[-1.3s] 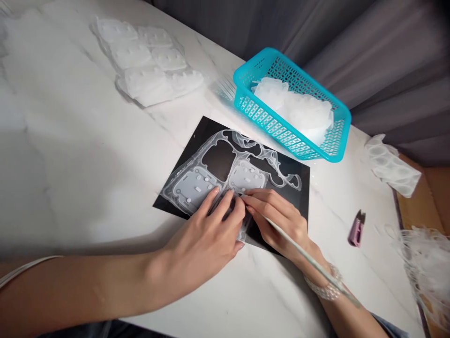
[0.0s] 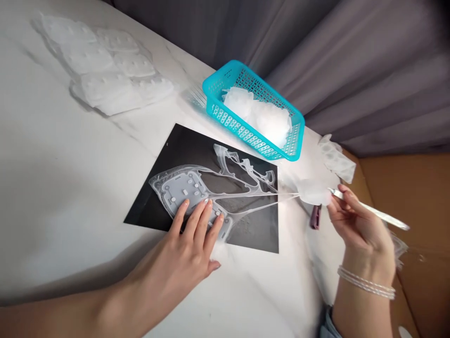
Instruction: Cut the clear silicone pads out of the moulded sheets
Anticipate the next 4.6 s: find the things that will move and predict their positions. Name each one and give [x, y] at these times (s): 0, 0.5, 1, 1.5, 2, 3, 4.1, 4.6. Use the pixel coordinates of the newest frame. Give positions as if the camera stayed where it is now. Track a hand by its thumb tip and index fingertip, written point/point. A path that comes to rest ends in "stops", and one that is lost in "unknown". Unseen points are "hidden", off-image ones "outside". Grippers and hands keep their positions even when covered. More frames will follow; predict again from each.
long white craft knife: [367, 208] hidden [311, 308] [293, 243] [343, 331] [337, 220] [331, 289] [291, 297]
pink thread snips: [316, 216] [316, 216] [316, 216] [316, 216] [316, 216] [316, 219] [287, 255] [263, 262]
clear silicone pad: [314, 188] [221, 271] [220, 256] [223, 275] [227, 270] [225, 263] [212, 256] [215, 258]
left hand: [218, 256]/[222, 215] [237, 216]/[255, 235] [244, 244]/[245, 256] [254, 282]/[258, 287] [251, 270]/[263, 217] [248, 253]/[247, 256] [240, 255]/[247, 257] [236, 258]/[242, 266]
right hand: [346, 192]/[339, 190] [326, 317]/[290, 306] [244, 240]/[277, 251] [266, 204]/[282, 223] [255, 268]/[305, 299] [319, 204]/[337, 221] [282, 256]/[300, 268] [254, 280]/[276, 294]

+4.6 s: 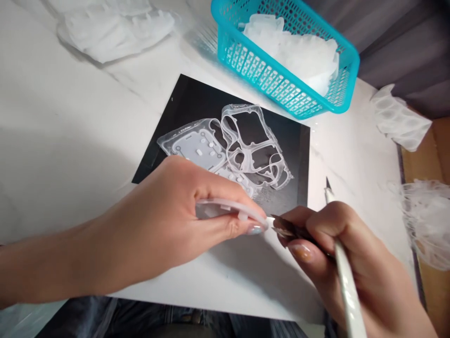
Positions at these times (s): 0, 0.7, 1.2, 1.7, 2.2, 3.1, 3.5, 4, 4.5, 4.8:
long white craft knife: [345, 272] [339, 270] [336, 270] [334, 271] [333, 272] [330, 270] [329, 272] [363, 222] [368, 176] [362, 174]
pink thread snips: [292, 231] [287, 233] [284, 230] [282, 230] [281, 230] [280, 230] [279, 231] [340, 177] [363, 172] hidden
clear silicone pad: [231, 210] [233, 218] [232, 218] [231, 218] [231, 219] [233, 224] [233, 224] [227, 202] [219, 182] [210, 164]
left hand: [260, 219]/[269, 229] [267, 222]/[262, 229] [257, 218]/[255, 224] [257, 218]/[259, 232] [257, 220]/[259, 234] [260, 222]/[264, 239] [260, 224]/[267, 241] [257, 214]/[267, 205] [246, 159]/[251, 173] [214, 121]/[244, 134]
right hand: [283, 248]/[317, 266] [281, 244]/[307, 265] [279, 240]/[300, 261] [278, 244]/[307, 267] [273, 241]/[307, 267] [273, 241]/[303, 264] [272, 248]/[301, 269] [331, 185]/[355, 201] [360, 170]/[372, 171] [362, 175]/[369, 175]

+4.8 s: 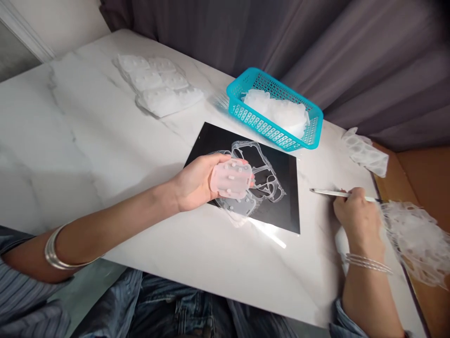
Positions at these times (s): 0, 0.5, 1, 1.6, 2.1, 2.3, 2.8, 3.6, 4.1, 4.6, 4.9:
long white craft knife: [343, 194] [332, 190] [328, 190] [357, 189] [312, 206] [299, 209] [376, 196] [325, 215] [302, 224] [287, 236] [284, 243]
clear moulded silicone sheet with cut-outs: [250, 174] [250, 174] [250, 174] [250, 174] [244, 178] [240, 178] [238, 165] [228, 164] [231, 159] stops
clear silicone pad: [231, 179] [232, 173] [259, 147] [266, 100] hidden hidden hidden hidden hidden hidden hidden
clear silicone pad: [236, 204] [236, 204] [236, 204] [236, 204] [235, 198] [237, 198] [256, 183] [253, 186] [252, 181] stops
clear silicone pad: [211, 168] [211, 168] [211, 168] [211, 168] [216, 174] [216, 174] [225, 174] hidden hidden hidden hidden
left hand: [234, 156]/[250, 163] [221, 137]/[248, 152] [253, 106]/[273, 124] [281, 76]/[249, 46] [247, 151]/[245, 144] [248, 138]/[246, 140] [240, 148]/[245, 135] [239, 214]/[255, 198] [235, 213]/[246, 198] [233, 212]/[242, 195] [235, 211]/[242, 195]
right hand: [342, 195]/[350, 195] [336, 196]/[333, 195] [339, 193]/[329, 193] [363, 183]/[352, 190] [293, 178]/[299, 186] [281, 178]/[292, 186] [345, 150]/[321, 152] [283, 184]/[278, 174] [255, 198]/[250, 196] [252, 198]/[247, 197] [254, 205]/[247, 202]

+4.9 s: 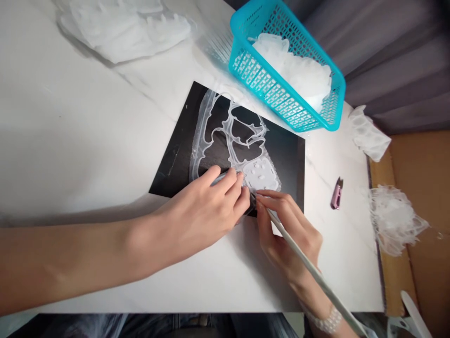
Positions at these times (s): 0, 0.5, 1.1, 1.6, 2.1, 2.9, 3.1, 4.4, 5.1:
long white craft knife: [309, 266] [276, 262] outside outside hidden outside [401, 81] [356, 269] [331, 259]
clear moulded silicone sheet with cut-outs: [229, 144] [229, 144] [229, 144] [229, 144] [229, 144] [229, 144] [231, 154] [247, 142] [241, 171]
clear silicone pad: [260, 175] [263, 171] [384, 199] [345, 192] [370, 195] [393, 93] [338, 65] hidden hidden
clear silicone pad: hidden hidden hidden hidden hidden [240, 201] [239, 199] [268, 155] [263, 183]
left hand: [235, 211]/[245, 190] [237, 214]/[243, 188] [237, 211]/[249, 188] [322, 191]/[295, 202] [362, 194]/[366, 186] [276, 152]/[285, 141] [249, 162]/[270, 154] [256, 132]/[257, 132] [252, 235]/[267, 231]
right hand: [262, 206]/[255, 204] [253, 202]/[244, 188] [434, 200]/[423, 205] outside/[436, 178] outside outside [389, 44]/[356, 49] [295, 209]/[275, 186] [298, 212]/[285, 193]

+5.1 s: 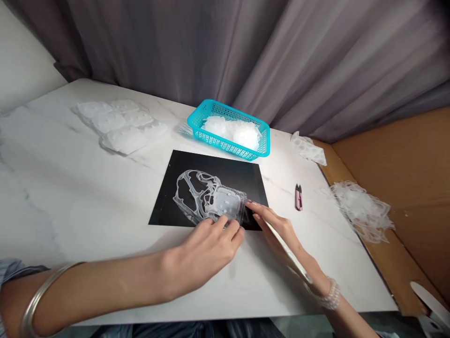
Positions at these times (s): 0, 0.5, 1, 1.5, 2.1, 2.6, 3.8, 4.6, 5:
long white craft knife: [283, 244] [262, 204] [275, 203] [281, 218] [268, 224] [266, 239] [279, 217] [311, 252] [232, 271]
clear silicone pad: [228, 202] [225, 203] [237, 197] [238, 196] [237, 193] [237, 193] [237, 193] [240, 200] [235, 193]
left hand: [222, 238]/[236, 235] [207, 208]/[208, 201] [199, 209]/[210, 201] [234, 238]/[231, 209] [231, 231]/[230, 207] [229, 230]/[231, 208] [231, 233]/[233, 209] [234, 186]/[238, 183] [239, 176]/[236, 177]
right hand: [255, 216]/[243, 204] [242, 190]/[233, 186] [259, 187]/[253, 174] [245, 206]/[239, 203] [238, 211]/[233, 210] [240, 216]/[234, 212] [248, 205]/[237, 200] [275, 218]/[265, 215] [223, 248]/[223, 257]

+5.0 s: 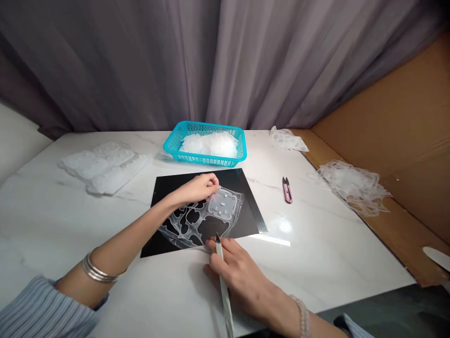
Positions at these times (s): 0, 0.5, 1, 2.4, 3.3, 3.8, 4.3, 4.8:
long white craft knife: [224, 286] [300, 197] [250, 193] [232, 213] [293, 155] [285, 199] [253, 220] [253, 209]
clear moulded silicone sheet with cut-outs: [204, 218] [231, 216] [224, 216] [218, 219] [222, 212] [206, 212] [206, 212] [217, 216]
clear silicone pad: [221, 204] [222, 191] [208, 190] [202, 190] [252, 167] [219, 187] [205, 218] [191, 209]
left hand: [220, 187]/[218, 189] [212, 189]/[212, 195] [206, 220]/[207, 203] [208, 218]/[206, 203] [208, 220]/[207, 201] [196, 192]/[216, 200] [215, 213]/[206, 225] [198, 197]/[202, 200]
right hand: [212, 265]/[215, 274] [274, 175]/[263, 183] [221, 191]/[221, 191] [211, 207]/[204, 205] [267, 158]/[262, 156] [239, 196]/[226, 192] [212, 203]/[234, 204] [234, 188]/[248, 196]

